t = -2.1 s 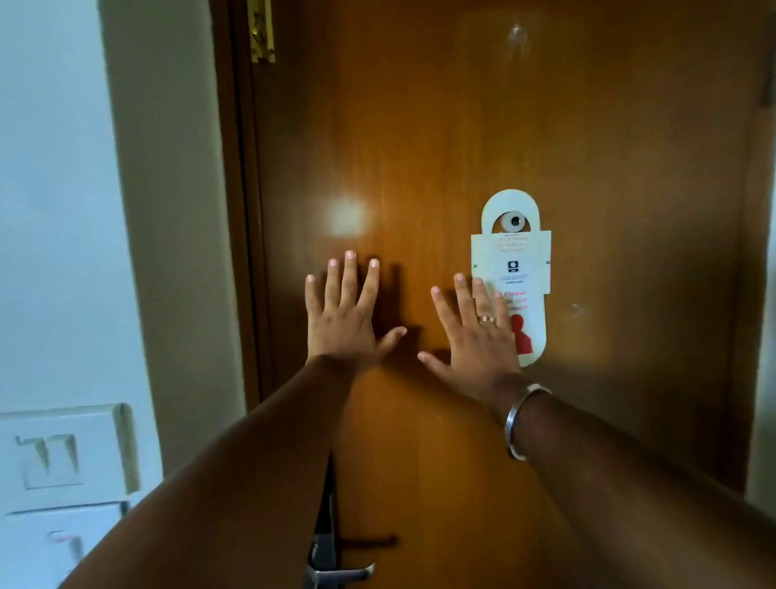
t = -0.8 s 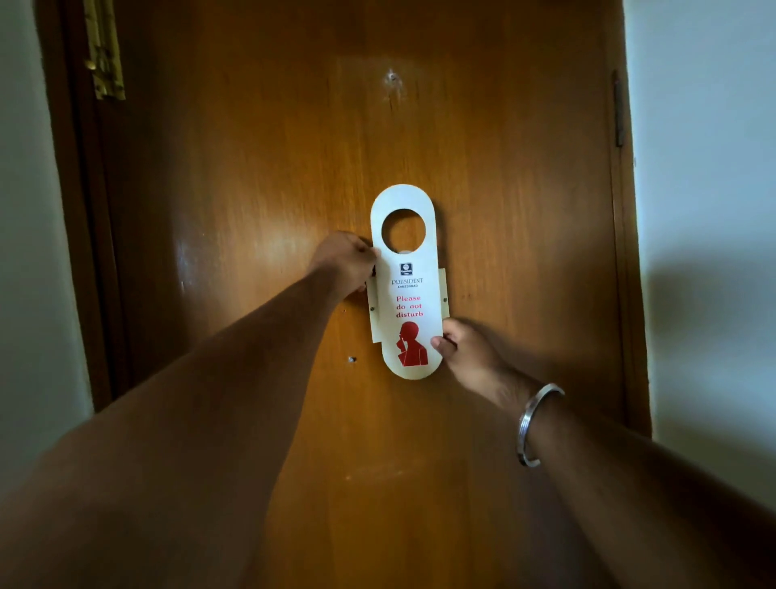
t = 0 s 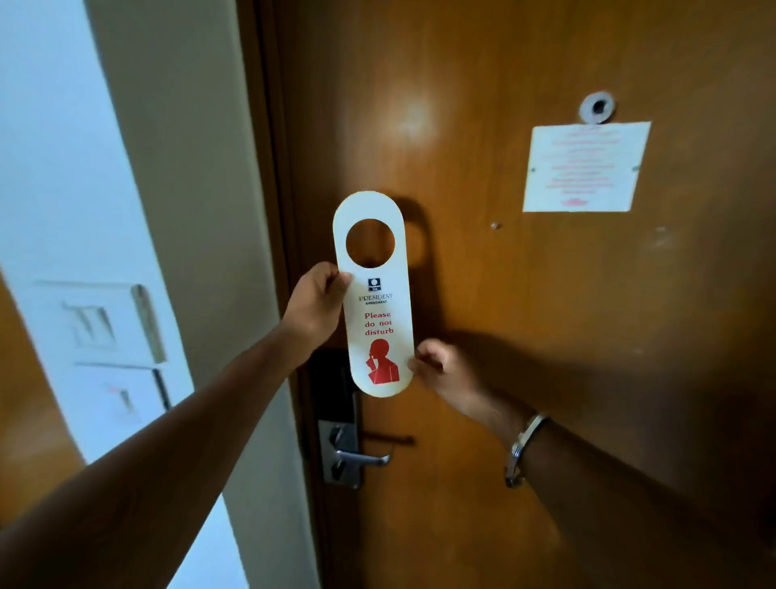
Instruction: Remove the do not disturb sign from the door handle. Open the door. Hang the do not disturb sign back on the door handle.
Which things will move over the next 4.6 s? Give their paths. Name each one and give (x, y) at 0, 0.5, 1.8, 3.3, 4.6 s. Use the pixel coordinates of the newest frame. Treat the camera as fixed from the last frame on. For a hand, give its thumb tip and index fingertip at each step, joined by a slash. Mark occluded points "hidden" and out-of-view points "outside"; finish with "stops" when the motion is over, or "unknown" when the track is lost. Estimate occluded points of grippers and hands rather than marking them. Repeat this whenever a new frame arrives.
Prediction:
white do not disturb sign: (375, 295) (303, 316) (201, 418) outside outside
brown wooden door with lever handle: (546, 316) (546, 316) (487, 380) outside outside
left hand: (353, 270)/(348, 284) (273, 294)/(276, 299) (168, 401)/(174, 383) outside outside
right hand: (405, 362)/(409, 365) (324, 449)/(342, 450) (314, 527)/(338, 541) outside unknown

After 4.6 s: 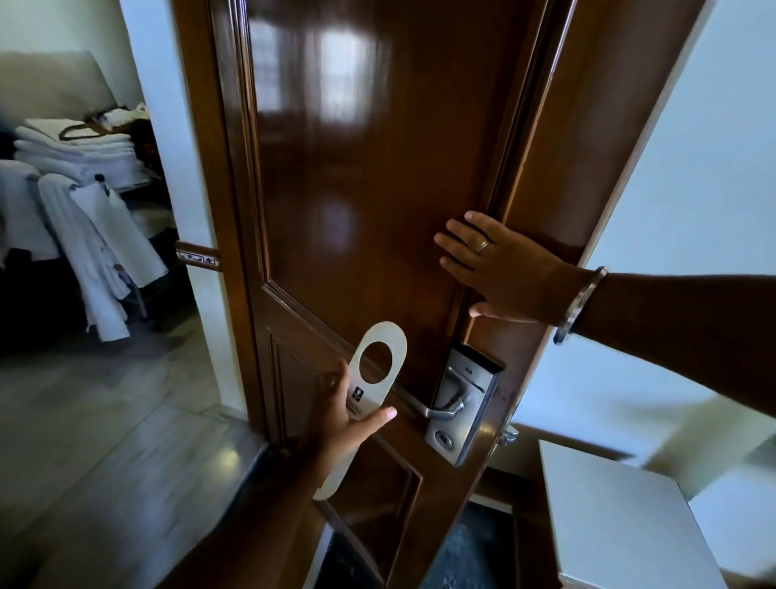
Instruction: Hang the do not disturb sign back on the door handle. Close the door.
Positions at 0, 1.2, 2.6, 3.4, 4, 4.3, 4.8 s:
white do not disturb sign: (358, 403) (437, 400) (476, 408) (476, 408) (476, 408) hidden hidden
brown wooden door with lever handle: (376, 243) (402, 247) (407, 240) (370, 258) (304, 279) (272, 291) (176, 220)
left hand: (394, 410)/(342, 359) (471, 412)/(447, 383) (457, 393)/(451, 340) (389, 440)/(398, 384) (170, 528)/(145, 423) (5, 545)/outside outside
right hand: (468, 308)/(437, 250) (495, 287)/(467, 245) (502, 285)/(474, 238) (472, 335)/(439, 280) (256, 449)/(135, 380) (223, 392)/(137, 214) outside

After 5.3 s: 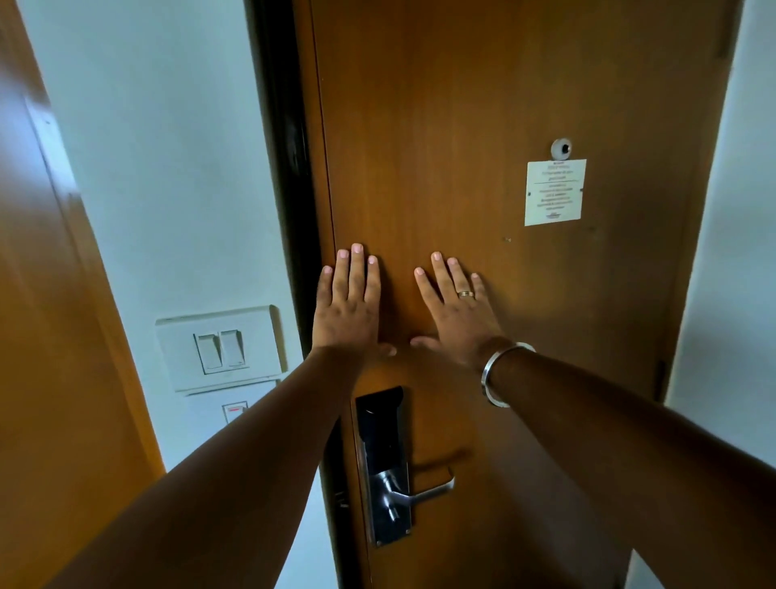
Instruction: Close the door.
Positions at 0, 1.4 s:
brown wooden door with lever handle: (509, 316) (492, 286)
left hand: (401, 344)/(367, 256) (377, 294)/(350, 264)
right hand: (413, 339)/(422, 268) (400, 305)/(400, 264)

